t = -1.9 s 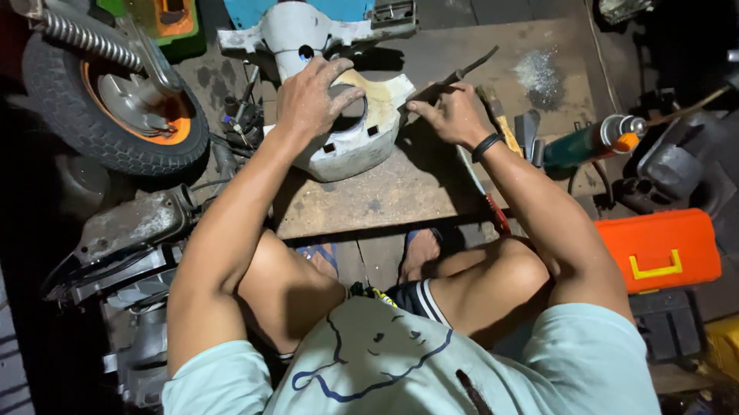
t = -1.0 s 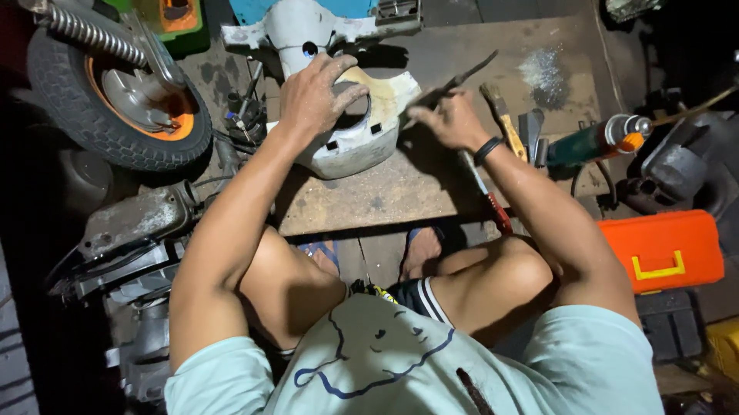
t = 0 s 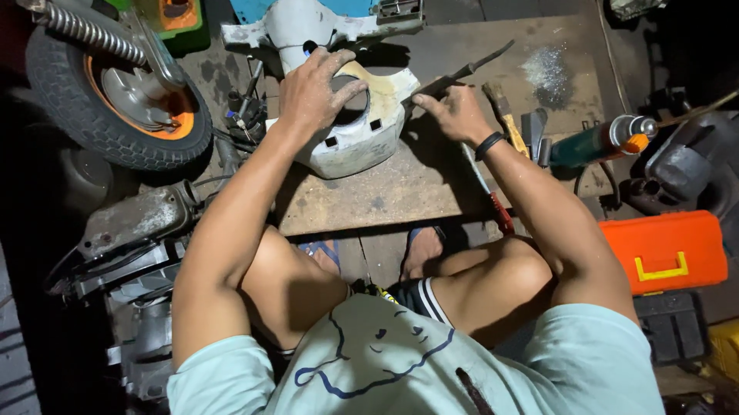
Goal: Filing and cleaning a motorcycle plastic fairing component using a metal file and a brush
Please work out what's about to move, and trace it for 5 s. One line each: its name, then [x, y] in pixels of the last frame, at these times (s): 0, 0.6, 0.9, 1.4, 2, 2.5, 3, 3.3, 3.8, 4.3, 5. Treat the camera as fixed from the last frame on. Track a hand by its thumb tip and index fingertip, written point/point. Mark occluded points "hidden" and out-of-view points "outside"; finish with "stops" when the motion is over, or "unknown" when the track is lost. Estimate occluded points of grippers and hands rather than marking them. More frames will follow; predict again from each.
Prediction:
dark flat metal file: [461, 74] [461, 73] [459, 71] [462, 67] [457, 69] [452, 70] [449, 70] [437, 86] [447, 77] [455, 79] [458, 81]
right hand: [415, 95]/[422, 104] [416, 96]/[419, 98] [413, 97]/[418, 100] [416, 92]/[425, 104] [414, 93]/[443, 113] [412, 98]/[449, 113] [409, 101]/[438, 116] [402, 116]/[440, 125] [407, 103]/[414, 113] [412, 105]/[448, 118] [413, 104]/[416, 105]

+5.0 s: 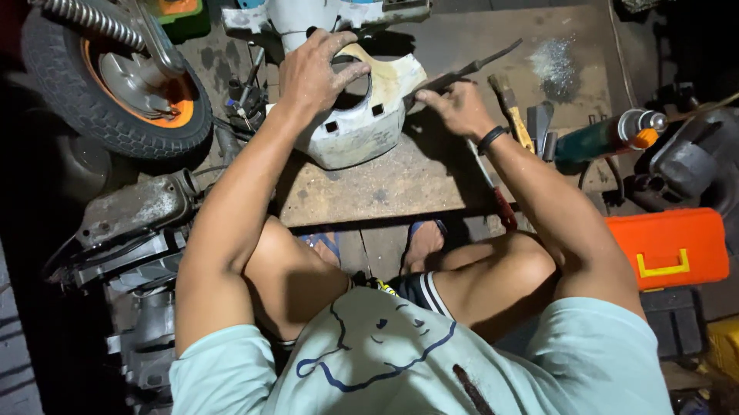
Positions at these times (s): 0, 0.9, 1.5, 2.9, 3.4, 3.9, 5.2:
dark flat metal file: [465, 70] [463, 80] [461, 79] [448, 70] [454, 54] stops
right hand: [418, 94]/[421, 95] [418, 98]/[419, 100] [417, 97]/[417, 100] [407, 101]/[442, 109] [411, 86]/[444, 98] [409, 90]/[425, 100] [411, 91]/[441, 104]

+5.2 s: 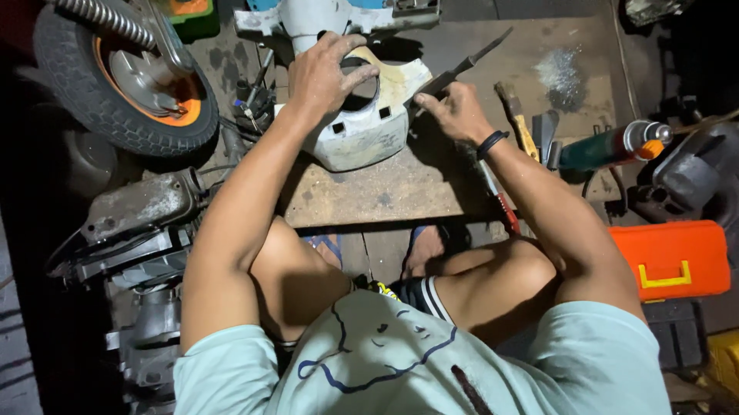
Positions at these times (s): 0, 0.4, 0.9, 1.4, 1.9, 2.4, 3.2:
dark flat metal file: [461, 67] [461, 68] [454, 76] [485, 89] [477, 121] [448, 152] [444, 153]
white plastic fairing cover with round opening: [360, 105] [360, 105] [359, 106] [361, 107] [366, 121] stops
left hand: [378, 69]/[363, 40] [378, 69]/[364, 40] [376, 69]/[363, 42] [379, 71]/[364, 43] [384, 92]/[371, 55] stops
right hand: [418, 97]/[448, 111] [419, 98]/[451, 108] [412, 106]/[432, 116] [463, 83]/[459, 72] [466, 105]/[455, 94] [427, 148]/[415, 122] [425, 145]/[420, 130]

